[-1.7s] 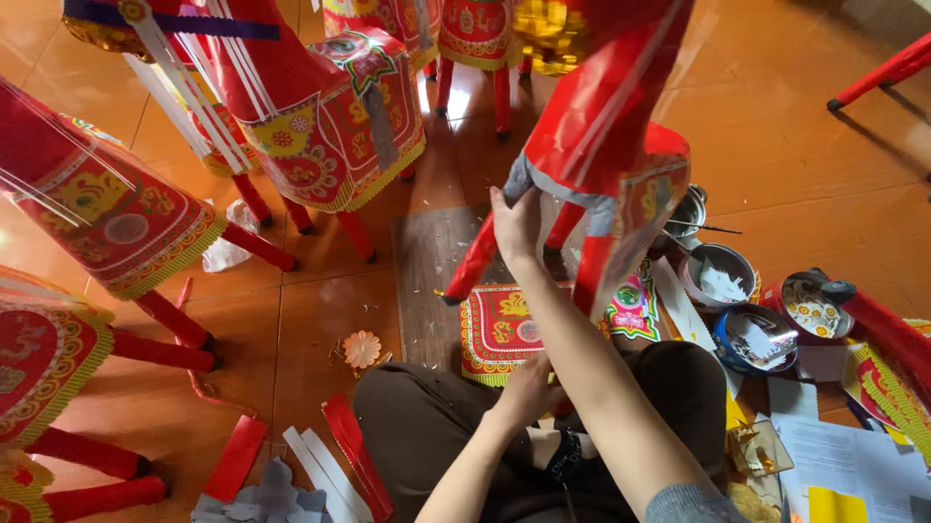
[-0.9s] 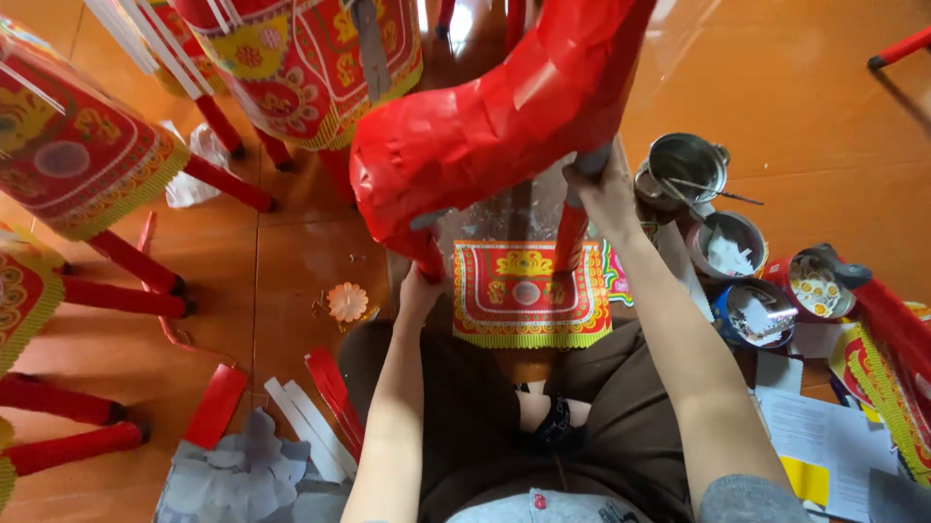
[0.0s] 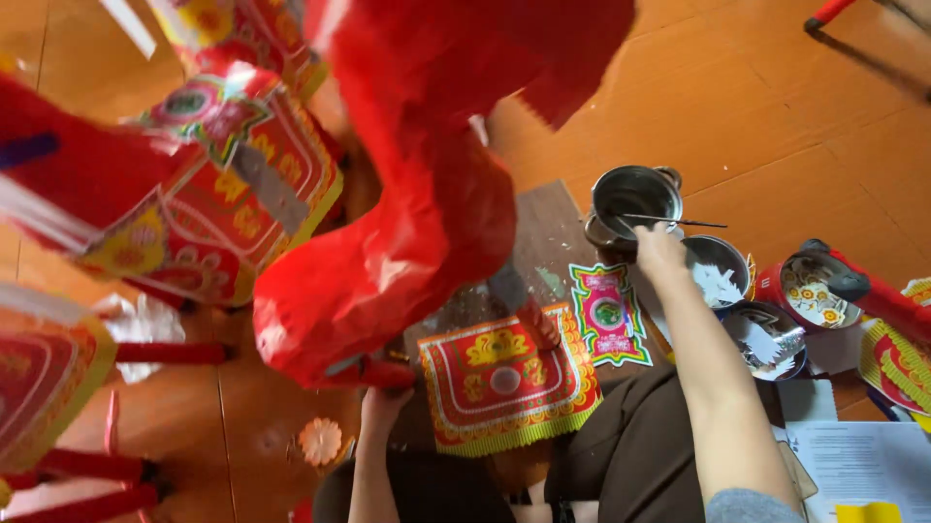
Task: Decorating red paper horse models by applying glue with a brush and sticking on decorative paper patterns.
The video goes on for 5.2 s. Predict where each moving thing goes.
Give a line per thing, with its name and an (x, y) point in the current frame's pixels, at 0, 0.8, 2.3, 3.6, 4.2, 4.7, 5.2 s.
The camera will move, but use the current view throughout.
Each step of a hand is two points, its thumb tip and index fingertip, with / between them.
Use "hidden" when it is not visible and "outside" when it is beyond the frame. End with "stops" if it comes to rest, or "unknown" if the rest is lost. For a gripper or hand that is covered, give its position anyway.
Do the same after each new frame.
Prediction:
plain red paper horse: (425, 232) (427, 213) (453, 203) (438, 209) (454, 198) (424, 209) (391, 221)
thin glue brush: (631, 228) (612, 217) (380, 361) (511, 298) (299, 381) (584, 234) (604, 244)
left hand: (414, 391)/(398, 375) (416, 383)/(394, 361) (409, 383)/(385, 372) (409, 384)/(387, 369) (387, 373)/(384, 368) (412, 388)/(382, 363) (380, 434)/(373, 424)
right hand: (646, 242)/(638, 232) (619, 271)/(616, 260) (416, 390)/(418, 377) (521, 340)/(520, 325) (346, 406)/(340, 395) (616, 279)/(610, 264) (604, 282)/(599, 271)

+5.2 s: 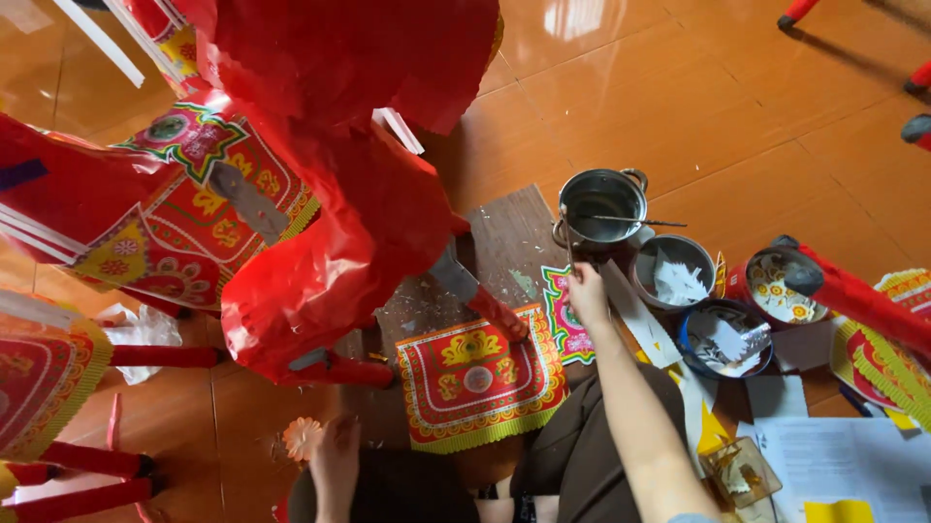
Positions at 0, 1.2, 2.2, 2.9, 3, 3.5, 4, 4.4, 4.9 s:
plain red paper horse: (367, 225) (396, 222) (379, 232) (375, 228) (374, 228) (371, 231) (396, 241) stops
thin glue brush: (567, 240) (529, 148) (630, 236) stops
left hand: (357, 426)/(351, 416) (484, 110)/outside (343, 135)/(140, 46) (366, 90)/outside (371, 94)/outside (366, 105)/outside (409, 55)/outside (410, 50)/outside (396, 69)/outside
right hand: (570, 277)/(566, 267) (574, 179)/(559, 164) (572, 101)/(578, 54) (413, 115)/outside (409, 107)/outside (427, 101)/outside (427, 110)/outside (421, 116)/outside (422, 103)/outside

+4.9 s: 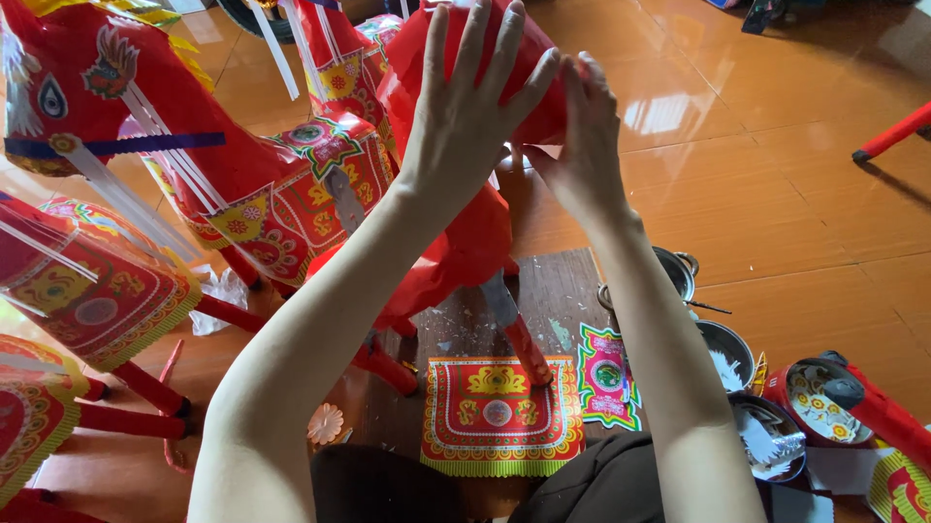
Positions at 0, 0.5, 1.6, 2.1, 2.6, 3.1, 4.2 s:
plain red paper horse: (458, 250) (433, 239) stops
thin glue brush: (663, 304) (663, 304) (613, 292) (573, 243) (582, 195) (577, 210) (647, 290)
left hand: (506, 112)/(555, 46) (336, 346)/(330, 327) (387, 441)/(384, 436) (389, 448)/(390, 442) (504, 304)/(510, 280) (555, 166)/(536, 215) (564, 155)/(517, 147)
right hand: (513, 143)/(566, 60) (552, 433)/(557, 438) (612, 320)/(618, 309) (594, 297)/(579, 291) (606, 230)/(613, 215) (609, 245)/(610, 229) (672, 307)/(670, 309)

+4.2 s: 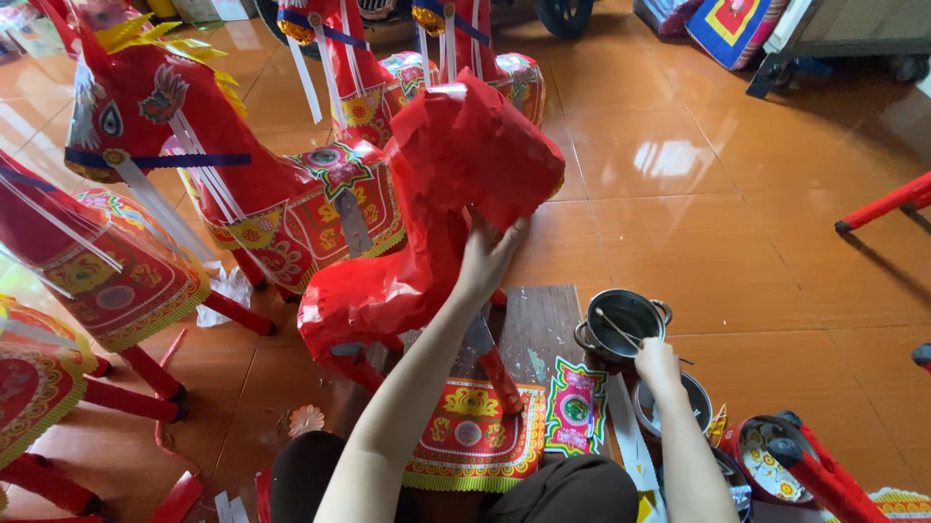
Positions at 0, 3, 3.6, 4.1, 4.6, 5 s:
plain red paper horse: (422, 264) (426, 269) (467, 279) (482, 277) (485, 280) (491, 309)
thin glue brush: (620, 330) (630, 347) stops
left hand: (532, 213)/(498, 197) (497, 228)/(507, 197) (378, 409)/(357, 387) (398, 386)/(388, 378) (400, 346)/(392, 337) (394, 351)/(386, 341)
right hand: (639, 349)/(638, 350) (560, 440)/(558, 431) (502, 395)/(506, 373) (477, 360)/(494, 344) (483, 347)/(496, 338) (488, 360)/(495, 357)

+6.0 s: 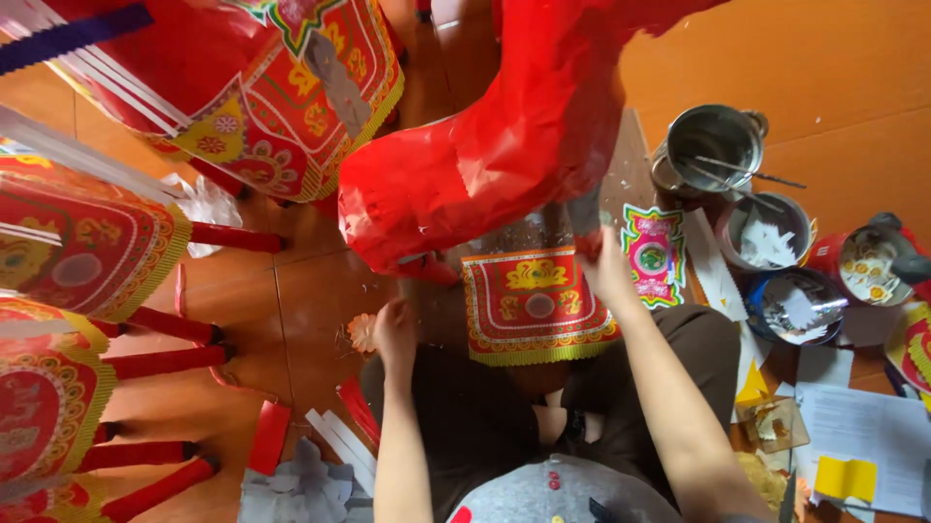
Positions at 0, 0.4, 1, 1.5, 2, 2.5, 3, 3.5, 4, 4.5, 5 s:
plain red paper horse: (512, 145) (504, 174) stops
thin glue brush: (727, 183) (727, 183) (702, 172) (692, 197) (684, 245) (557, 294) (559, 308) (596, 356) (579, 337) (582, 329) (579, 381)
left hand: (413, 302)/(407, 298) (416, 342)/(412, 338) (417, 332)/(416, 333) (418, 335)/(415, 334) (479, 332)/(480, 320) (493, 351)/(492, 321) (501, 348)/(493, 321) (355, 375)/(347, 366) (311, 485)/(300, 485) (311, 479)/(306, 481) (315, 473)/(318, 476)
right hand: (573, 259)/(591, 233) (649, 236)/(640, 230) (704, 211)/(713, 181) (705, 237)/(703, 216) (695, 290)/(685, 281) (575, 333)/(562, 313) (583, 339)/(574, 329) (611, 377)/(602, 368) (595, 353)/(587, 345) (599, 366)/(599, 360) (584, 414)/(587, 403)

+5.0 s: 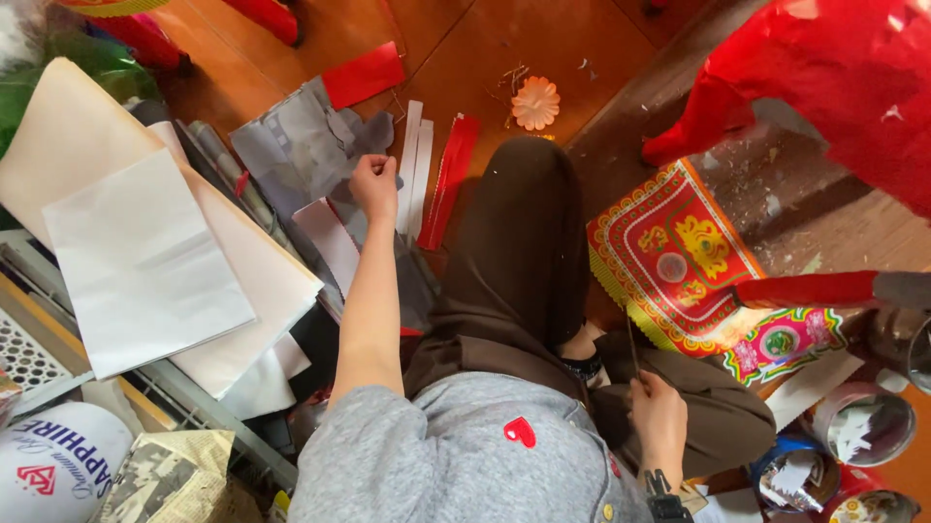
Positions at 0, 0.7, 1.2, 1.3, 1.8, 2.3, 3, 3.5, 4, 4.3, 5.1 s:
thin glue brush: (633, 346) (811, 398) (877, 382) (895, 369) (839, 388) (900, 370) stops
red and yellow fringed saddle paper: (672, 267) (672, 267) (672, 267) (672, 267) (672, 267) (672, 267) (672, 267) (672, 267) (672, 267) (672, 267) (688, 256)
silver-grey paper cutout strip: hidden hidden hidden hidden (347, 135) (550, 155) (688, 270) (700, 273) (710, 277) (682, 274) (711, 284)
left hand: (388, 158)/(387, 163) (383, 149)/(375, 141) (359, 154)/(362, 138) (368, 142)/(368, 126) (333, 150)/(318, 125) (551, 172)/(550, 151) (662, 224)/(660, 220) (698, 267)/(729, 265) (668, 272)/(721, 266) (690, 247)/(713, 245) (635, 183)/(617, 171)
right hand: (639, 381)/(640, 373) (768, 436)/(780, 427) (867, 406)/(889, 413) (910, 402)/(930, 414) (823, 425)/(838, 428) (792, 385)/(798, 378) (669, 295)/(673, 290) (680, 286)/(680, 285) (690, 301)/(709, 279) (616, 316)/(622, 305) (692, 314)/(699, 321)

